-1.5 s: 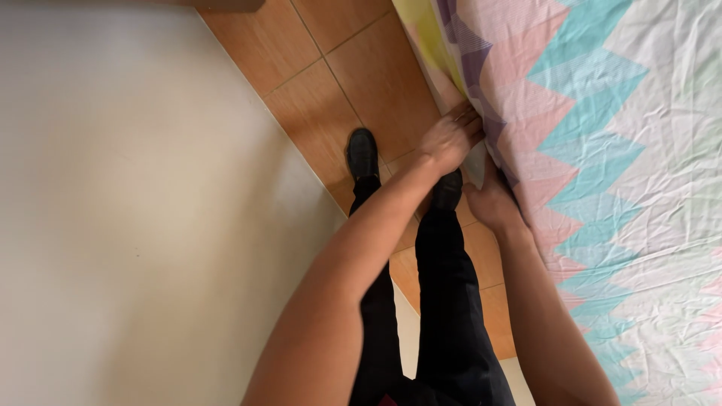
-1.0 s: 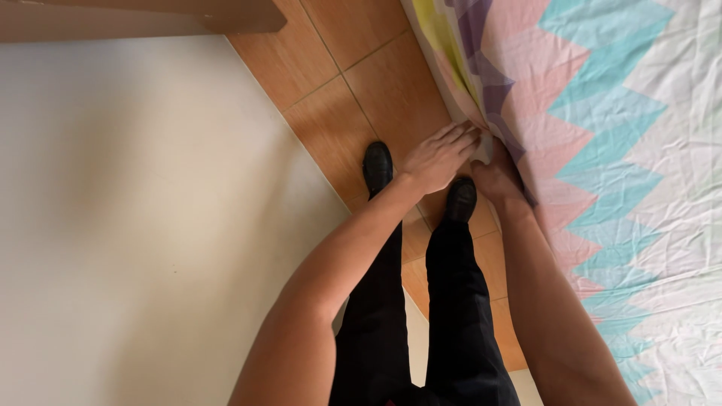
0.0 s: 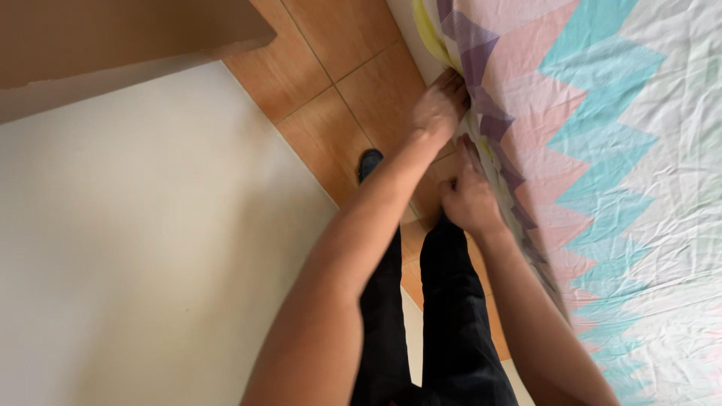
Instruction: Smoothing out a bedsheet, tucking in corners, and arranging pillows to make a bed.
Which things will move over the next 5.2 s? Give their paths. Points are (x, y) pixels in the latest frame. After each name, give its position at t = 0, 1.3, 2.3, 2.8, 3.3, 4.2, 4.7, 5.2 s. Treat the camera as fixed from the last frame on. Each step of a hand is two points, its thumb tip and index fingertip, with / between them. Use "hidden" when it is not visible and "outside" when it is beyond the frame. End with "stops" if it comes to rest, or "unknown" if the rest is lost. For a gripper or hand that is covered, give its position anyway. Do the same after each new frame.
pastel chevron bedsheet: (609, 169) (602, 88) (633, 125) (649, 241) (666, 315) outside outside outside
left hand: (460, 98)/(474, 88) (393, 10)/outside (400, 119)/(407, 104) (525, 261)/(526, 223) (566, 389)/(566, 357) outside outside outside
right hand: (446, 179)/(467, 138) (409, 58)/(434, 13) (413, 56)/(438, 1) (527, 310)/(554, 279) (559, 386)/(579, 364) outside outside outside

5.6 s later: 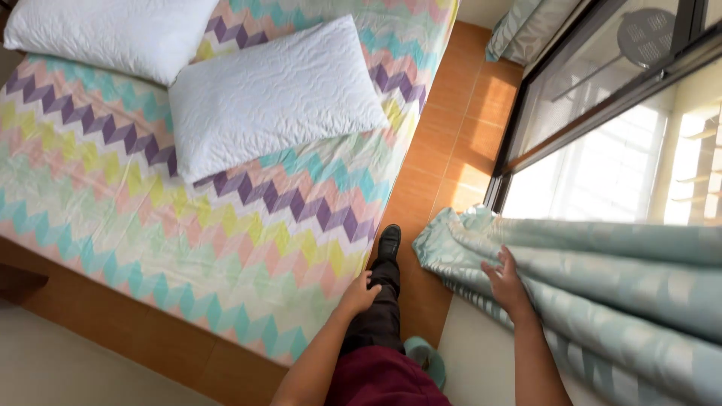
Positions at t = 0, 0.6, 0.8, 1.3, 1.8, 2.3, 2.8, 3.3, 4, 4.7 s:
pastel chevron bedsheet: (214, 192) (214, 192) (214, 192) (214, 192) (214, 192) outside outside outside (391, 5) (381, 16)
white quilted pillow: (274, 99) (274, 99) (274, 99) (274, 99) (274, 99) (274, 99) (274, 99) (274, 99) (274, 99) (333, 94)
left hand: (380, 287)/(369, 272) (415, 128)/(402, 122) (434, 102)/(420, 102) (447, 49)/(445, 65) (459, 28)/(457, 31) outside (461, 13)/(458, 10) (442, 41)/(437, 40) (435, 87)/(436, 92) (361, 107)/(358, 127)
right hand: (486, 267)/(503, 250) (541, 213)/(536, 226) (558, 153)/(555, 169) outside outside outside outside outside outside (340, 35)/(347, 33)

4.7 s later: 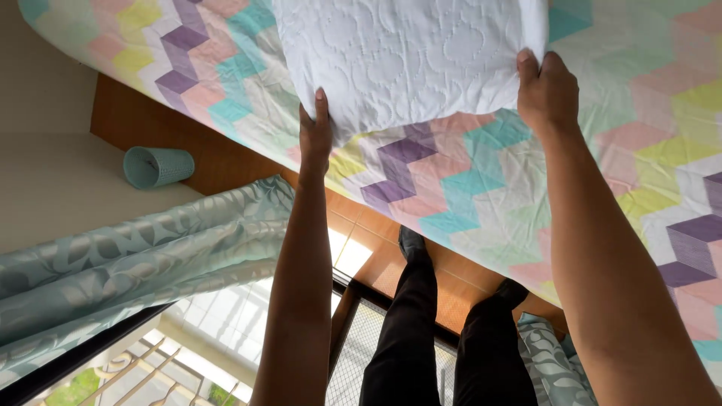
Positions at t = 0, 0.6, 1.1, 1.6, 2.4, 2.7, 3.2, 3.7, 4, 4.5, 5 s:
pastel chevron bedsheet: (451, 158) (451, 158) (451, 158) (688, 180) (354, 79) (296, 22) outside outside outside outside outside
white quilted pillow: (412, 45) (631, 214) (685, 227) hidden hidden hidden hidden hidden hidden hidden hidden
left hand: (323, 95)/(316, 93) (521, 343)/(500, 317) (609, 261)/(594, 243) outside (228, 102)/(205, 85) (379, 148)/(367, 116) (219, 2)/outside (14, 2)/outside outside (172, 55)/(168, 29) outside/(17, 30)
right hand: (525, 56)/(541, 76) outside outside unknown

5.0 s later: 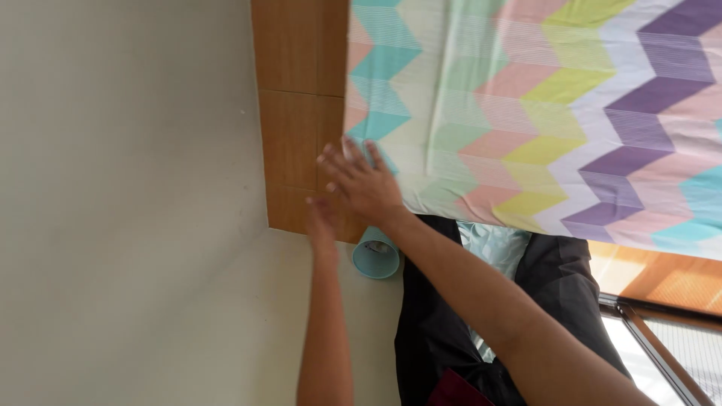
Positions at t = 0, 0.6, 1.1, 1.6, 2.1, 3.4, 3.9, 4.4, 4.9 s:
pastel chevron bedsheet: (541, 118) (681, 58) (564, 28) (561, 8) (672, 51) outside outside outside outside
left hand: (312, 199)/(319, 193) (336, 148)/(343, 149) (329, 127)/(330, 145) (358, 117)/(358, 121) (563, 63)/(556, 20) outside outside outside outside
right hand: (338, 184)/(333, 153) outside (438, 51)/outside (483, 194)/(491, 167) (455, 207)/(449, 185) outside outside outside (566, 136)/(596, 162)

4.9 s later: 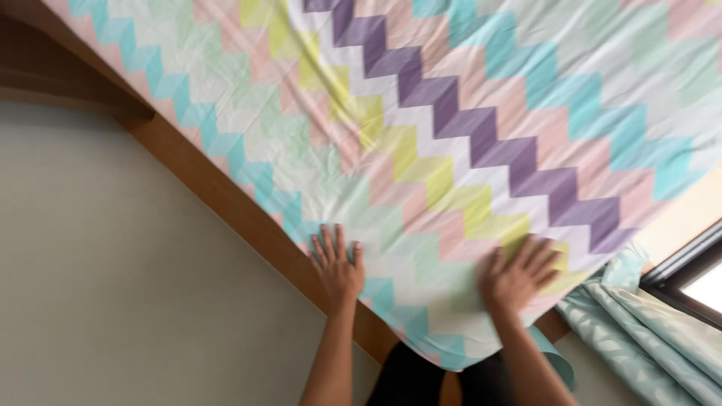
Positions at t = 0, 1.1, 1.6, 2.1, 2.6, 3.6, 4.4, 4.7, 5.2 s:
pastel chevron bedsheet: (440, 147) (337, 148) (363, 137) (283, 79) (297, 98) (275, 45) (276, 52) (261, 54) (278, 52)
left hand: (360, 243)/(338, 224) (377, 258)/(390, 229) (171, 55)/(163, 33) outside (120, 57)/(117, 34) outside/(62, 4) outside outside outside
right hand: (501, 247)/(538, 234) (478, 258)/(509, 253) (435, 267)/(477, 280) (112, 34)/(123, 8) (266, 173)/(289, 167) (223, 152)/(243, 162) (203, 56)/(233, 58) outside outside

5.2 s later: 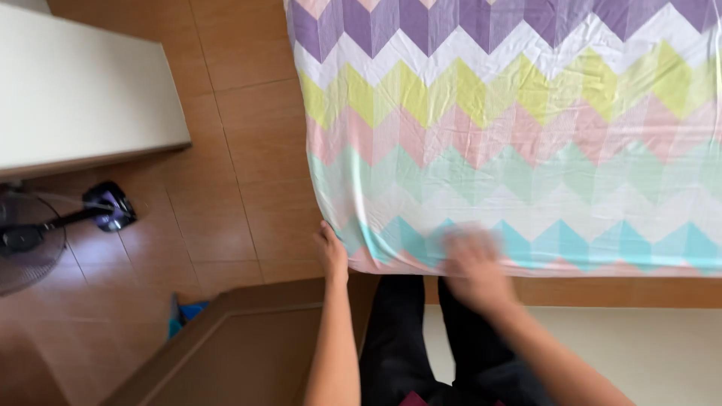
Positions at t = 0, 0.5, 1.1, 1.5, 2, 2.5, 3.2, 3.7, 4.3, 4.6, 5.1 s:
pastel chevron bedsheet: (508, 135) (503, 146) (486, 149) (528, 114) (490, 151) (490, 151) (490, 151) (490, 151) (490, 151) outside outside
white quilted pillow: hidden hidden hidden hidden hidden outside outside outside (649, 131) (604, 114) hidden
left hand: (321, 221)/(314, 221) (324, 257)/(341, 267) (307, 229)/(305, 215) (325, 174)/(348, 169) (299, 202)/(307, 199) (230, 79)/(242, 72) outside outside outside outside outside
right hand: (443, 268)/(438, 243) (508, 234)/(532, 206) (302, 250)/(290, 232) (469, 174)/(502, 143) (253, 146)/(247, 125) (264, 80)/(266, 47) outside outside (567, 172)/(566, 167) (504, 159)/(500, 172) outside

